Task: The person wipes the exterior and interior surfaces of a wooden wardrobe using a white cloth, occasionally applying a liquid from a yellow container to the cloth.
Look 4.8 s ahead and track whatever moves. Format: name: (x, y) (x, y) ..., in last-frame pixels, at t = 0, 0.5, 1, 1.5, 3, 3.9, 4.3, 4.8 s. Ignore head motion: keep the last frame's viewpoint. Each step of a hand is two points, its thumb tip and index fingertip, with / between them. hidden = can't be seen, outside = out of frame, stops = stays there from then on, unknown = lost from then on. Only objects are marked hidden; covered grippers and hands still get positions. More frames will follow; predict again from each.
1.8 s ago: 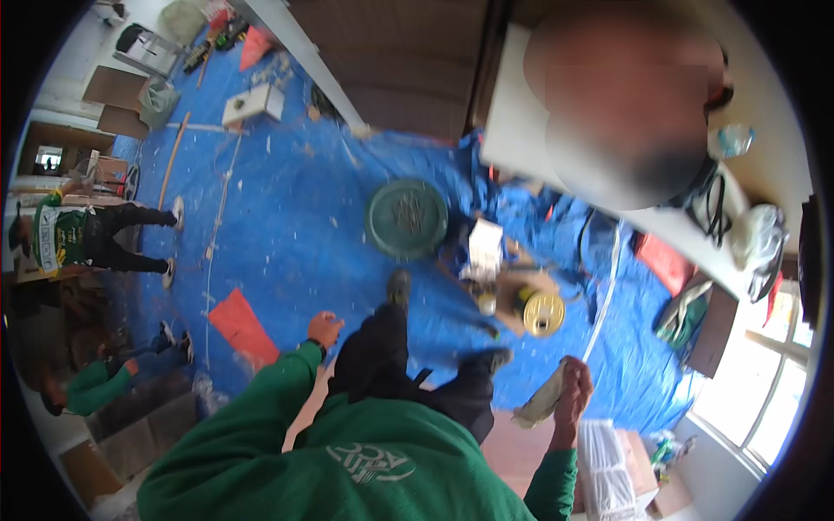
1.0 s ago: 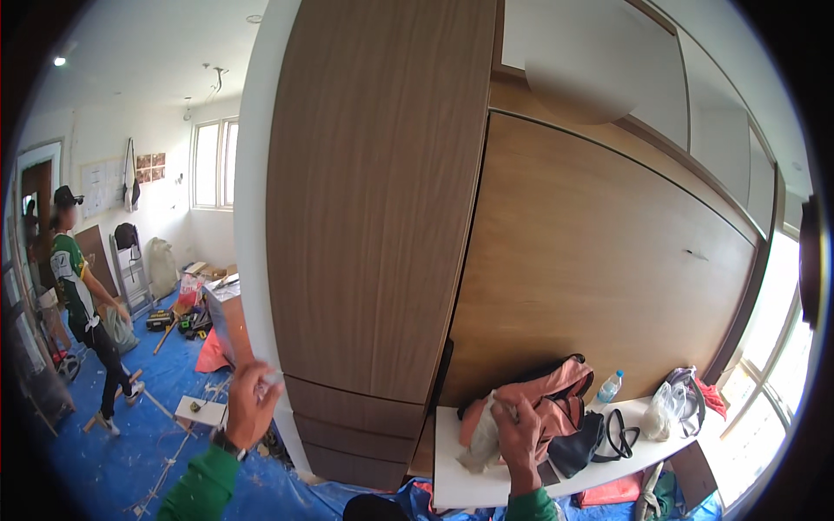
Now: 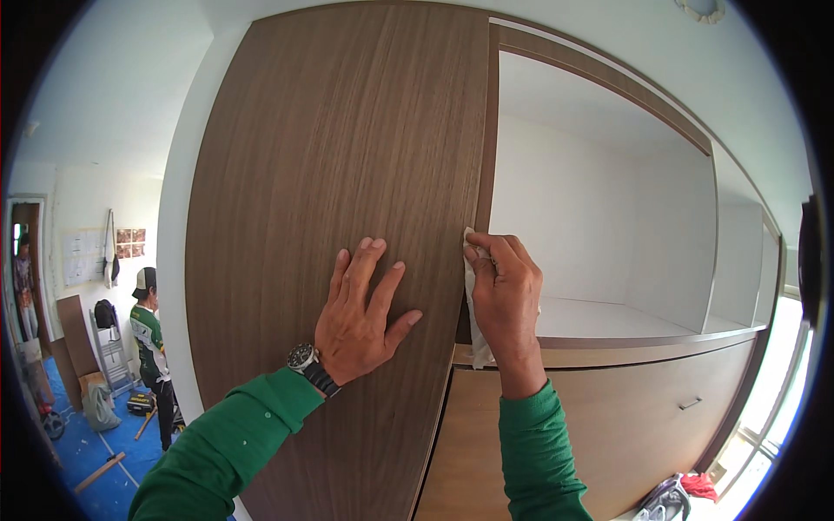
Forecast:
white cloth: (474, 302) (514, 171) (496, 244) (498, 238) (503, 238) (509, 228) (504, 244) (514, 226)
right hand: (482, 252)/(480, 241) (501, 103)/(502, 98) (492, 183)/(487, 177) (486, 168)/(499, 168) (490, 171)/(494, 178) (495, 168)/(499, 183) stops

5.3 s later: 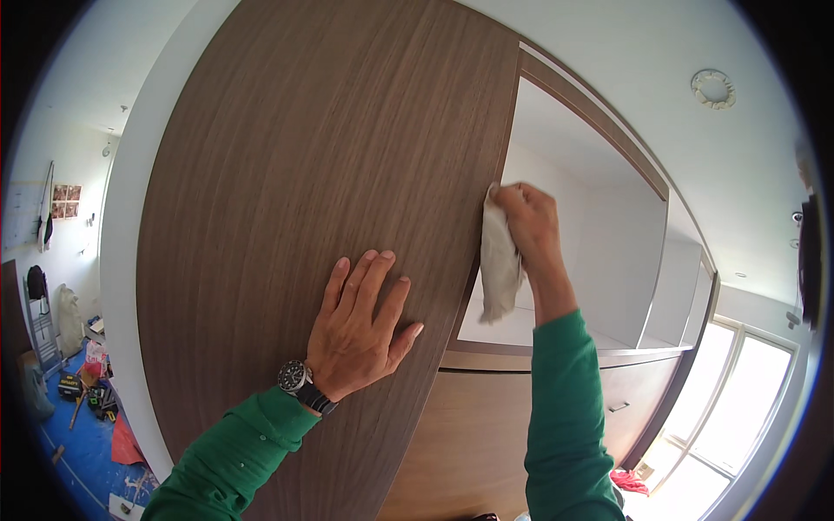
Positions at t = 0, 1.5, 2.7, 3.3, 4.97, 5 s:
white cloth: (499, 254) (493, 249) (495, 236) (538, 96) (489, 272) (488, 276)
left hand: (415, 328)/(403, 282) (415, 326)/(403, 280) (412, 328)/(401, 284) (424, 342)/(417, 292) (418, 335)/(406, 294) (417, 335)/(405, 294)
right hand: (496, 192)/(494, 205) (495, 187)/(494, 203) (496, 171)/(493, 182) (525, 44)/(528, 53) (489, 205)/(488, 214) (488, 204)/(487, 213)

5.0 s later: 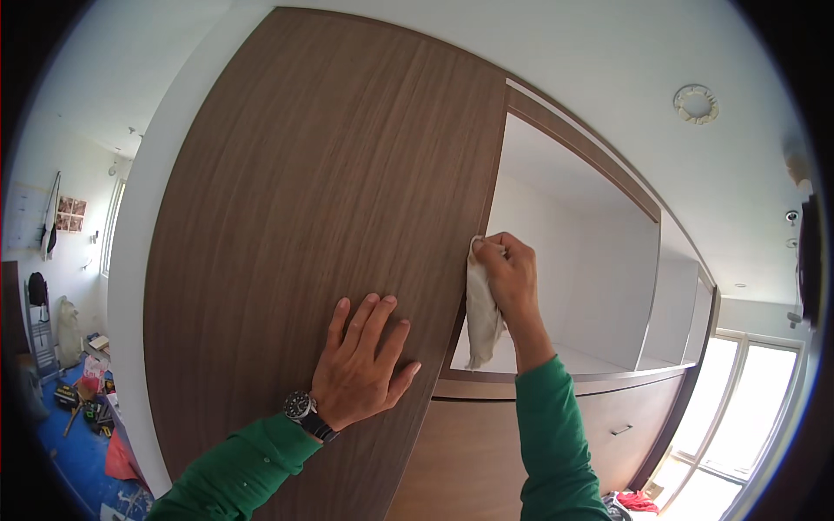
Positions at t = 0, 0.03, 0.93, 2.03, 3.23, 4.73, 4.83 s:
white cloth: (482, 305) (481, 309) (474, 297) (484, 299) (482, 299) (518, 254) (522, 213)
right hand: (481, 241)/(481, 249) (480, 240)/(480, 249) (483, 228)/(478, 238) (484, 230)/(480, 243) (484, 228)/(482, 241) (495, 183)/(499, 192) (502, 154)/(506, 163)

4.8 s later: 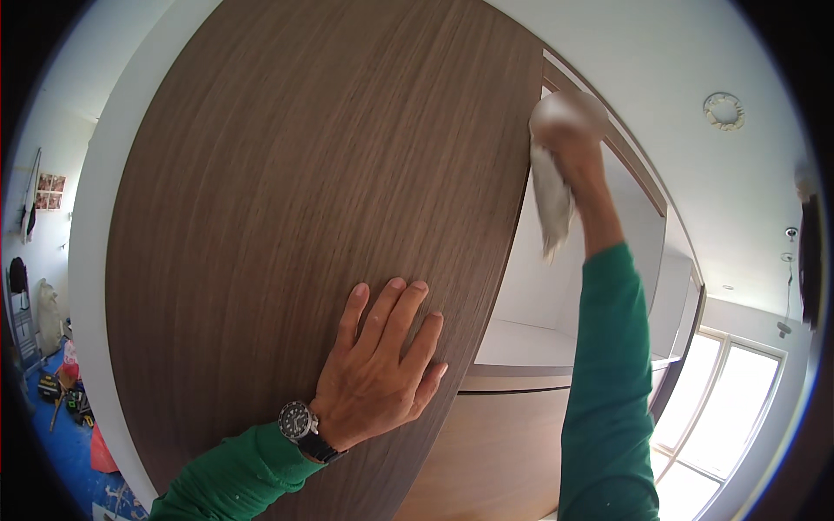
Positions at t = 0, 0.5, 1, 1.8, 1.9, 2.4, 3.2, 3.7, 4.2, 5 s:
white cloth: (550, 193) (561, 106) (534, 281) (519, 284) (527, 230) (549, 104) (509, 273) (522, 229) (551, 107) (479, 413)
left hand: (439, 369)/(430, 322) (439, 377)/(435, 325) (439, 364)/(430, 318) (450, 336)/(447, 273) (452, 338)/(452, 273) (453, 354)/(457, 291) (447, 339)/(440, 287) (447, 341)/(444, 289) (452, 347)/(449, 297) (446, 332)/(445, 282)
right hand: (535, 126)/(536, 137) (543, 48)/(549, 65) (520, 209)/(518, 217) (513, 211)/(510, 213) (525, 162)/(524, 166) (539, 47)/(549, 61) (511, 213)/(505, 219) (522, 164)/(522, 170) (541, 51)/(549, 64) (473, 352)/(474, 352)

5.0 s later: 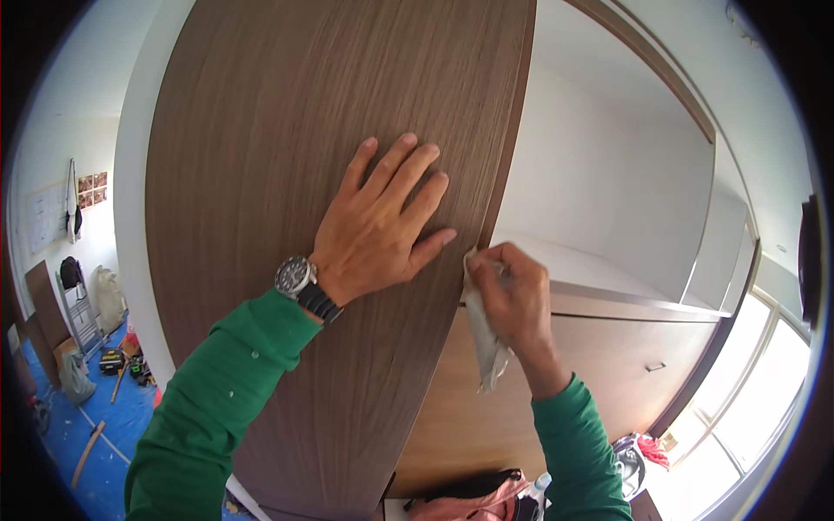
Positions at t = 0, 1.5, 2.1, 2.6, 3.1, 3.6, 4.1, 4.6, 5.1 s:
white cloth: (485, 326) (387, 519) (423, 447) (446, 336) (483, 189) (518, 130) outside (506, 149) (456, 338)
left hand: (445, 233)/(438, 181) (390, 485)/(382, 473) (414, 413)/(411, 385) (393, 203)/(385, 131) (397, 207)/(385, 135) (401, 207)/(388, 137) (407, 217)/(395, 145) (415, 192)/(406, 125) (505, 120)/(507, 58)
right hand: (478, 257)/(483, 258) (405, 475)/(400, 473) (448, 398)/(444, 392) (465, 280)/(469, 277) (507, 135)/(505, 125) (524, 72)/(524, 67) outside (517, 88)/(515, 86) (462, 305)/(455, 296)

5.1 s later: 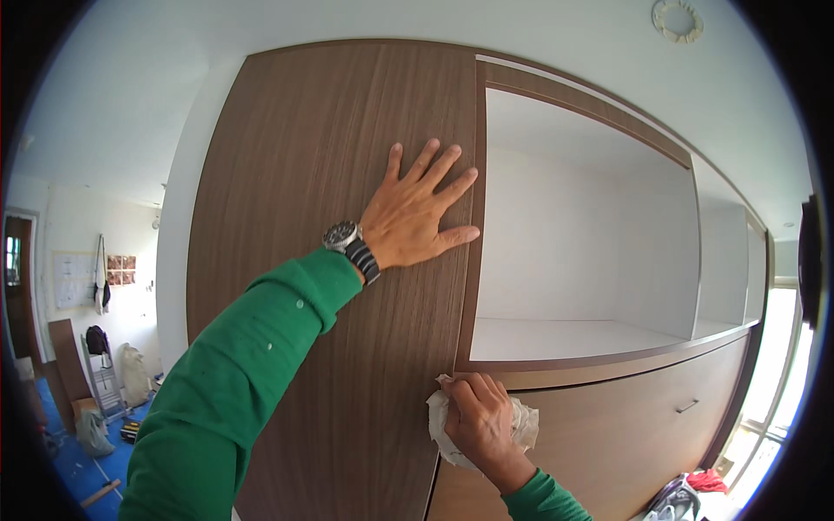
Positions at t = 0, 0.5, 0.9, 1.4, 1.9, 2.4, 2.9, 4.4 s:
white cloth: (453, 422) (448, 425) (447, 426) (447, 422) (451, 425) (444, 418) (490, 197) (439, 465)
left hand: (473, 230)/(468, 170) (476, 116)/(467, 76) (472, 86)/(466, 54) (470, 85)/(465, 53) (476, 105)/(464, 66) (482, 189)/(474, 137) (432, 226)/(427, 181) (458, 261)/(435, 194)
right hand: (458, 393)/(449, 387) (448, 397)/(446, 394) (453, 403)/(450, 392) (452, 401)/(451, 387) (453, 398)/(452, 383) (457, 385)/(451, 372) (483, 141)/(489, 137) (455, 428)/(456, 426)

